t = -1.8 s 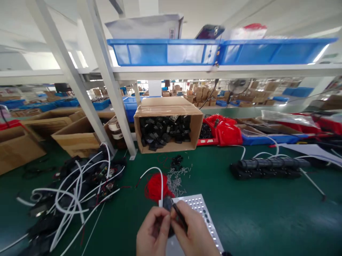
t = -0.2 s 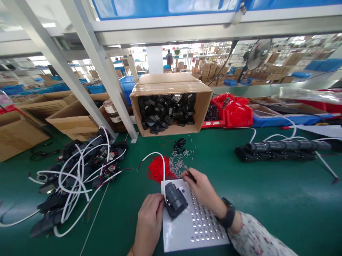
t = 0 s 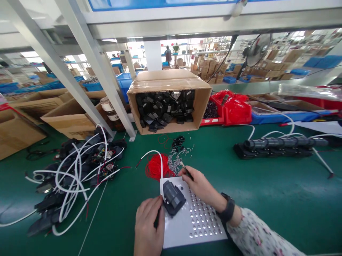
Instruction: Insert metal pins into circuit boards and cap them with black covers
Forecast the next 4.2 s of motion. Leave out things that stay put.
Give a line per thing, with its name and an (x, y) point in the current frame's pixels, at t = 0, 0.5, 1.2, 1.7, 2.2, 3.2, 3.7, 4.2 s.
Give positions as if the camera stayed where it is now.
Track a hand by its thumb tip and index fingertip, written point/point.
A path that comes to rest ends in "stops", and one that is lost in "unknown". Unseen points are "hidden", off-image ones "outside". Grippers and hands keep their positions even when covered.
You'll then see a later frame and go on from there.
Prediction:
black tweezers: (188, 172) (186, 176) (188, 184) (188, 168) (188, 153) (201, 204) (200, 209) (198, 215)
left hand: (162, 210)/(163, 200) (172, 214)/(164, 197) (171, 214)/(163, 197) unknown
right hand: (184, 176)/(180, 177) (180, 184)/(179, 185) (180, 189)/(175, 192) (179, 162)/(177, 162) (182, 158)/(184, 163) (187, 204)/(188, 204) (191, 209)/(183, 210) (190, 215)/(181, 192)

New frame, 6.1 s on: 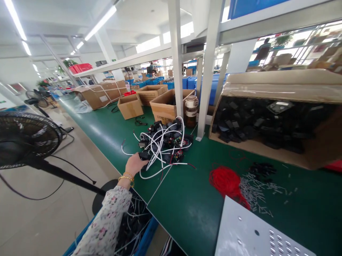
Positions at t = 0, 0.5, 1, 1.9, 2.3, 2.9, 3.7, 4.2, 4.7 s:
black sensor unit with white cable: (143, 156) (106, 144) (215, 204) (240, 235) (248, 233) (256, 243) (245, 231) (243, 228) (241, 225)
black tweezers: hidden hidden outside (274, 237) (278, 252) outside (294, 174) (236, 142) (257, 135)
left hand: (147, 156)/(143, 156) (114, 145)/(108, 140) (205, 197)/(211, 184) outside/(239, 217) outside/(260, 226) outside/(263, 229) (245, 249)/(241, 212) unknown

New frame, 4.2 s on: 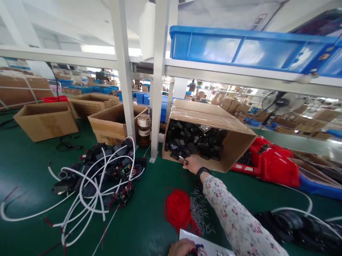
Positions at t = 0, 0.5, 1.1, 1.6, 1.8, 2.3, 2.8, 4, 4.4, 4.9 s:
black tweezers: (184, 159) (197, 155) outside (268, 249) (277, 252) outside outside (205, 248) (202, 253) outside
right hand: (182, 164)/(184, 164) (197, 159)/(198, 160) outside outside (273, 255)/outside outside outside outside outside outside

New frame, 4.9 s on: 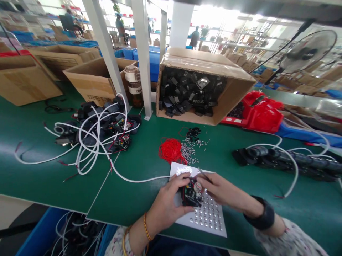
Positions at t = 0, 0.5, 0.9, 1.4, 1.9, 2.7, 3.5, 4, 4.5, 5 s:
black sensor unit with white cable: (192, 193) (190, 191) (188, 185) (187, 186) (187, 183) (187, 183) (186, 184) (185, 181) (193, 193) (190, 192)
black tweezers: (205, 176) (204, 182) (207, 186) (207, 188) (208, 187) (207, 188) (203, 135) (218, 141) (210, 195) (207, 178)
left hand: (197, 214)/(190, 183) (186, 174)/(187, 177) (182, 185)/(184, 167) (179, 193)/(181, 167) (181, 197)/(181, 166) (182, 196)/(180, 165) (184, 196)/(180, 170) (188, 196)/(179, 168) (197, 206)/(192, 178) (195, 203)/(187, 177)
right hand: (194, 179)/(196, 188) (196, 182)/(191, 187) (197, 186)/(188, 180) (197, 190)/(189, 182) (196, 192)/(187, 182) (195, 194)/(188, 180) (198, 136)/(199, 136) (203, 148)/(205, 148) (199, 191)/(195, 196) (197, 191)/(198, 183)

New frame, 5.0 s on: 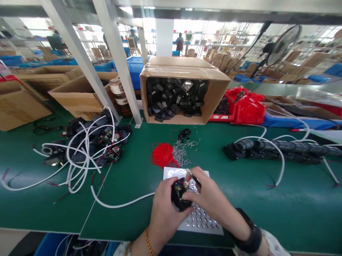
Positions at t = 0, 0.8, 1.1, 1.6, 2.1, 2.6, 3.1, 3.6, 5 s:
black sensor unit with white cable: (181, 195) (189, 241) (190, 240) (187, 237) (174, 189) (176, 189) (176, 188) (176, 188) hidden
black tweezers: (194, 178) (224, 211) (224, 210) (225, 209) (219, 196) (207, 189) (206, 188) (206, 187) (184, 109)
small round silver sticker: hidden (197, 200) (197, 200) (197, 200) (195, 193) (176, 191) (175, 189) (175, 188) hidden
left hand: (187, 205)/(177, 181) outside/(198, 232) outside/(197, 231) outside/(194, 229) (185, 206)/(171, 175) (184, 208)/(175, 176) (184, 206)/(174, 175) (184, 204)/(173, 174) unknown
right hand: (187, 193)/(186, 185) (207, 199)/(207, 203) (206, 201)/(206, 206) (206, 201)/(208, 206) (211, 192)/(209, 194) (197, 185)/(197, 188) (196, 184)/(196, 188) (195, 183)/(196, 188) (187, 111)/(184, 110)

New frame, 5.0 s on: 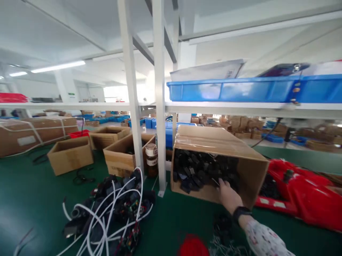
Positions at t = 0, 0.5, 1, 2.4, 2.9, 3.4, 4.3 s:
black tweezers: (216, 182) (273, 239) outside hidden outside outside hidden

